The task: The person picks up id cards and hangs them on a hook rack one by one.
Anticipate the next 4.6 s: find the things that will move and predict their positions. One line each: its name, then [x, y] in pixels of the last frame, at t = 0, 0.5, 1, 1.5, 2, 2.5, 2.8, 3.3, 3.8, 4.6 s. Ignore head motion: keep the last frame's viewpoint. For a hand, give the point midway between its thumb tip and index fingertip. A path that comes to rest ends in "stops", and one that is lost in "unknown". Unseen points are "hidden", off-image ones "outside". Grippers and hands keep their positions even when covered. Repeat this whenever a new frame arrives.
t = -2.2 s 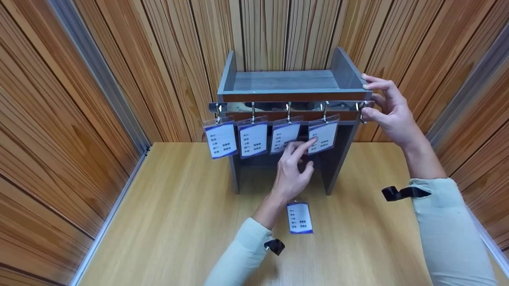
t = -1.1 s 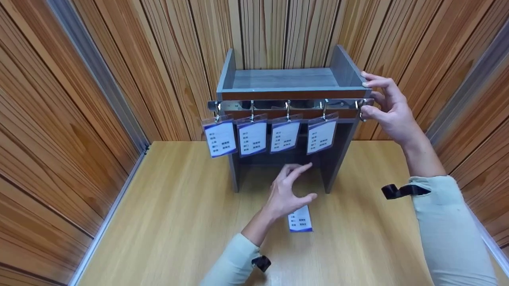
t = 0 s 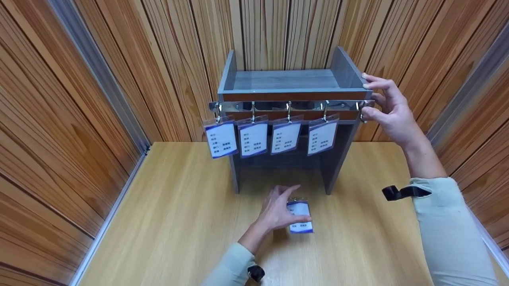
white and blue ID card in a clear holder: [300, 217] [300, 217] [300, 217] [300, 217] [297, 216] [301, 214] [299, 216] [297, 209] [297, 202] [314, 191]
left hand: [308, 201] [305, 206] [305, 209] [304, 210] [302, 212] [307, 213] [308, 213] [302, 207] [301, 203] [315, 188]

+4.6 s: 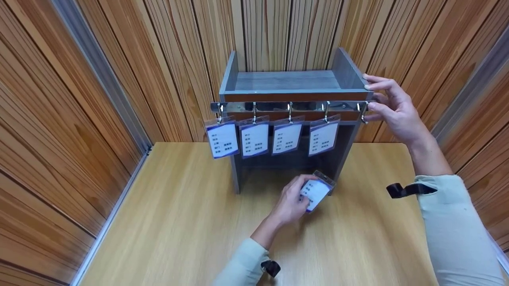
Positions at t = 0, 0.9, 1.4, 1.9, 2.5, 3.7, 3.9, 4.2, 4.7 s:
white and blue ID card in a clear holder: [315, 191] [334, 178] [344, 165] [351, 153] [357, 146] [357, 142] stops
left hand: [316, 188] [334, 172] [344, 157] [351, 146] [357, 137] [358, 136] [358, 135] [357, 137] [350, 145]

